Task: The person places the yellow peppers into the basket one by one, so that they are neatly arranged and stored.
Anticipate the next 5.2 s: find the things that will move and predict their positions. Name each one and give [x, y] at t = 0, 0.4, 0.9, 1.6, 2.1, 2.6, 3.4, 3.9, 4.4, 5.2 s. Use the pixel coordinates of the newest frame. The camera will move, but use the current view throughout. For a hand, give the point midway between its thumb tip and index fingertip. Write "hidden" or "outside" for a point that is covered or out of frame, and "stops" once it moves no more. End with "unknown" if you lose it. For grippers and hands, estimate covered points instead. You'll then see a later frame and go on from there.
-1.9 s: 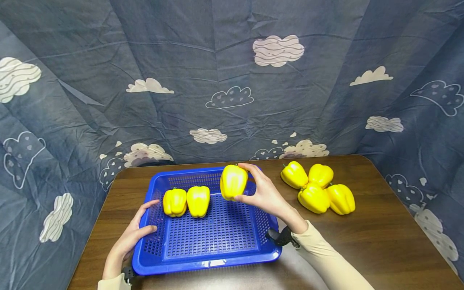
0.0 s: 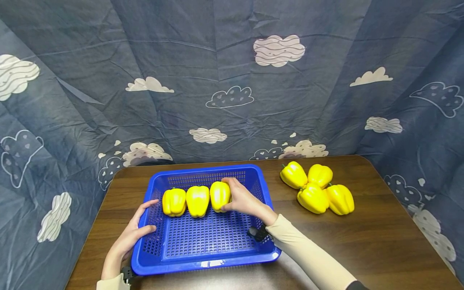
right hand: [229, 193] [231, 194] [230, 194] [242, 184] [258, 178] [279, 179] [305, 187] [321, 192] [324, 196] [316, 202]

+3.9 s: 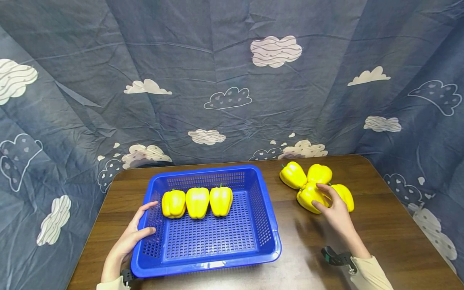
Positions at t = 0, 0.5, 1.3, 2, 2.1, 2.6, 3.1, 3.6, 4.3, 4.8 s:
yellow bell pepper: [312, 198] [311, 199] [303, 202] [302, 201] [302, 201] [304, 200] [301, 195] [290, 193] [261, 194] [229, 201]
right hand: [320, 192] [323, 196] [315, 202] [309, 199] [309, 199] [310, 198] [308, 192] [298, 190] [269, 192] [236, 199]

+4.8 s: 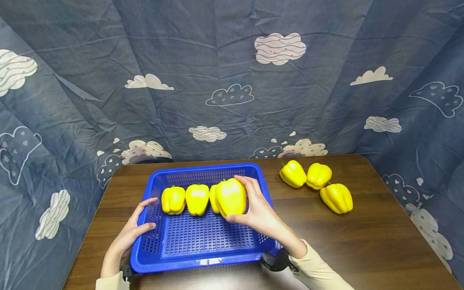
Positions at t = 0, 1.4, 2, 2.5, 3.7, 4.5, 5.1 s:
yellow bell pepper: [231, 198] [172, 225] [170, 230] [168, 239] stops
right hand: [237, 197] [180, 224] [179, 228] [182, 234] [195, 222] [225, 206] [250, 206]

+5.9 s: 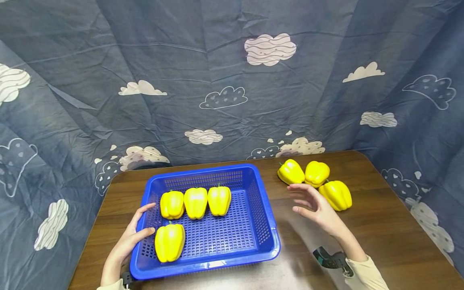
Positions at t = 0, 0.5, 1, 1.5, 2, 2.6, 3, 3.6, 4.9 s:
yellow bell pepper: [336, 195] [336, 195] [336, 195] [335, 196] [330, 199] [327, 199] [326, 200] [319, 196] [279, 199]
right hand: [298, 197] [333, 195] [344, 193] [347, 193] [342, 197] [336, 200] [336, 201] [330, 196] [289, 198]

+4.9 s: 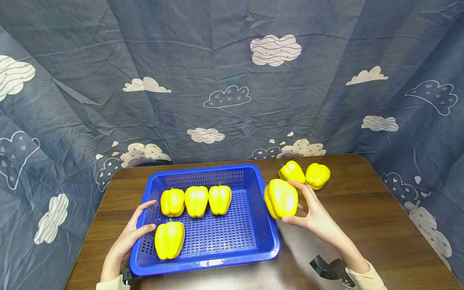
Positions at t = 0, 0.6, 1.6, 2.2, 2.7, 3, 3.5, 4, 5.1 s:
yellow bell pepper: [281, 199] [253, 206] [212, 223] [200, 228] [196, 234] [194, 235] [193, 239] [197, 239] [199, 239]
right hand: [290, 199] [263, 205] [224, 221] [211, 225] [206, 231] [205, 233] [202, 236] [203, 233] [236, 214]

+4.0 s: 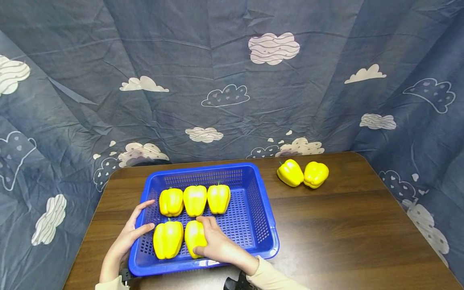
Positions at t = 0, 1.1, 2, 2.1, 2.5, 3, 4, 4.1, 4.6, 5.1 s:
right hand: [202, 233] [235, 213] [278, 191] [281, 191] [294, 187] [307, 183] [327, 174] [327, 173] [327, 173] [323, 172]

